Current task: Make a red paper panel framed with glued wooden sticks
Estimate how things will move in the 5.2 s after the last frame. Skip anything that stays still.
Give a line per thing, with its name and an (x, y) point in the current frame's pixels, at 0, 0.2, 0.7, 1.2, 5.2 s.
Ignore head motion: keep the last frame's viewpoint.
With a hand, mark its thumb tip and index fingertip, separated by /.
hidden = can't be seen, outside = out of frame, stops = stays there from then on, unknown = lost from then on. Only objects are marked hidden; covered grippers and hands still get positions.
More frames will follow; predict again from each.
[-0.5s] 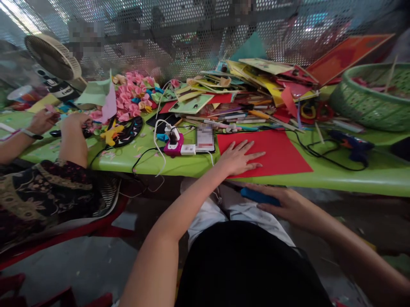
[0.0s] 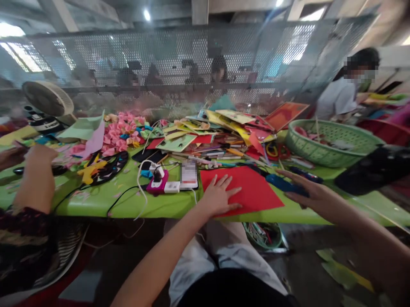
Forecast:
blue-handled scissors: (279, 182) (276, 152) (270, 143) (274, 147) (274, 147)
left hand: (243, 207)/(241, 188) (244, 217)/(242, 192) (230, 223)/(241, 205) (220, 196)/(235, 186) (155, 117)/(153, 110)
right hand: (284, 191)/(274, 171) (282, 158)/(276, 147) (270, 149)/(275, 140) (280, 191)/(264, 186) unknown

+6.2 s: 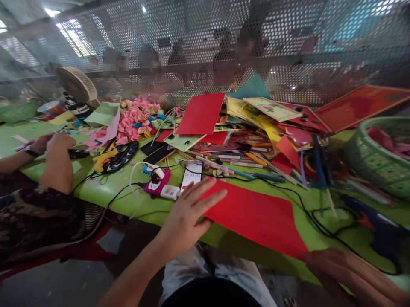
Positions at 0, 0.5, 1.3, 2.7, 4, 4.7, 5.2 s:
thin wooden stick: hidden hidden hidden (248, 190) (285, 201) (258, 191) (260, 192)
left hand: (205, 212)/(225, 192) (229, 241)/(235, 217) (240, 237)/(247, 213) (234, 216)/(228, 191) (233, 213)/(228, 189) (236, 215)/(228, 189) unknown
right hand: (318, 274)/(308, 256) (308, 258)/(298, 250) (294, 177)/(293, 179) (267, 192)/(268, 194) (273, 187)/(270, 190) (270, 185)/(266, 189) (270, 187)/(267, 188)

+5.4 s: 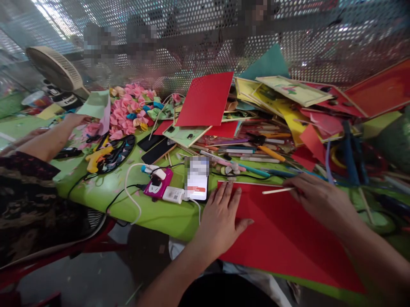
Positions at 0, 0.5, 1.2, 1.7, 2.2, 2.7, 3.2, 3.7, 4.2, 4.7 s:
thin wooden stick: (279, 190) (312, 212) (308, 218) (302, 226) (305, 233) (302, 233) (302, 234) (303, 234) (305, 233) (305, 236)
left hand: (253, 220)/(239, 189) (249, 219)/(240, 190) (294, 247)/(286, 210) (293, 231)/(292, 206) (292, 228)/(294, 206) (293, 228)/(295, 205) (294, 232)/(297, 204) (299, 234)/(296, 203) (304, 235)/(297, 203) (304, 237)/(299, 203)
right hand: (291, 186)/(285, 187) (306, 183)/(295, 180) (327, 264)/(320, 265) (311, 252)/(304, 251) (307, 249)/(300, 248) (323, 248)/(314, 246) (328, 250)/(318, 247) (329, 250)/(319, 247) (334, 250)/(324, 247) (337, 251)/(324, 249)

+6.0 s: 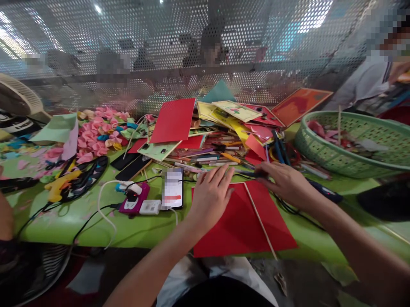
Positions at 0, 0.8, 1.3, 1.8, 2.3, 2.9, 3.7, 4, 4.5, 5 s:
blue pen: (251, 175) (351, 196) (278, 177) (265, 178) (263, 178) (262, 179) (263, 184) (265, 187) (270, 194) (278, 205)
left hand: (231, 187)/(235, 171) (243, 213)/(240, 215) (251, 208)/(251, 204) (251, 208)/(251, 206) (250, 208)/(250, 207) (250, 208)/(250, 207) (250, 207)/(248, 208) (249, 208)/(248, 209) (250, 208)/(251, 208) (250, 208)/(252, 207)
right hand: (258, 177)/(255, 175) (328, 187)/(326, 190) (268, 177)/(266, 177) (255, 176)/(259, 178) (253, 177)/(256, 179) (253, 179)/(257, 181) (258, 184)/(261, 186) (259, 187)/(262, 189) (262, 196)/(266, 199) (268, 206)/(272, 209)

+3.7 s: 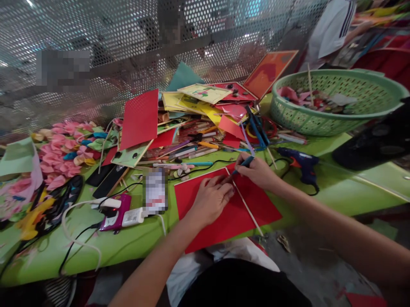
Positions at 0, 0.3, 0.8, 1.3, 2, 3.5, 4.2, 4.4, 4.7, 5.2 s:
thin wooden stick: (245, 202) (244, 202) (245, 202) (245, 201) (245, 200) (240, 194) stops
blue pen: (242, 166) (245, 168) (250, 175) (258, 184) (269, 200) (256, 176) (243, 174) (243, 172) (243, 176) (221, 150)
left hand: (232, 192)/(233, 193) (232, 193)/(232, 194) (233, 194)/(235, 192) (233, 193)/(236, 191) (234, 193)/(238, 189) (227, 185)/(232, 181) (223, 187)/(225, 189) (222, 188)/(225, 187) (221, 189)/(223, 187) (228, 199)/(224, 198)
right hand: (236, 167)/(240, 168) (238, 170)/(241, 171) (242, 179)/(246, 180) (249, 188)/(253, 189) (259, 202)/(263, 206) (245, 176)/(242, 177) (238, 167)/(233, 172) (234, 166)/(233, 172) (230, 168)/(229, 177) (214, 150)/(216, 146)

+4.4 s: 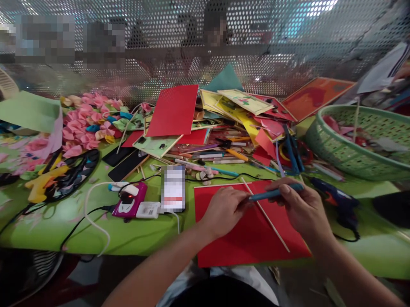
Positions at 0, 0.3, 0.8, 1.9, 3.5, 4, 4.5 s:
large red paper sheet: (249, 225) (249, 225) (249, 225) (249, 225) (261, 221) (270, 229) (264, 253)
thin wooden stick: (265, 215) (265, 215) (265, 215) (253, 161) hidden hidden hidden
blue pen: (274, 193) (276, 197) (251, 162) (242, 168) stops
left hand: (252, 204)/(253, 203) (252, 206)/(252, 203) (258, 218)/(251, 215) (256, 282)/(259, 233) (245, 265)/(258, 234) (224, 240)/(216, 200) (223, 252)/(223, 238)
right hand: (277, 185)/(270, 190) (275, 187)/(267, 195) (249, 161)/(250, 157) (265, 166)/(263, 164) unknown

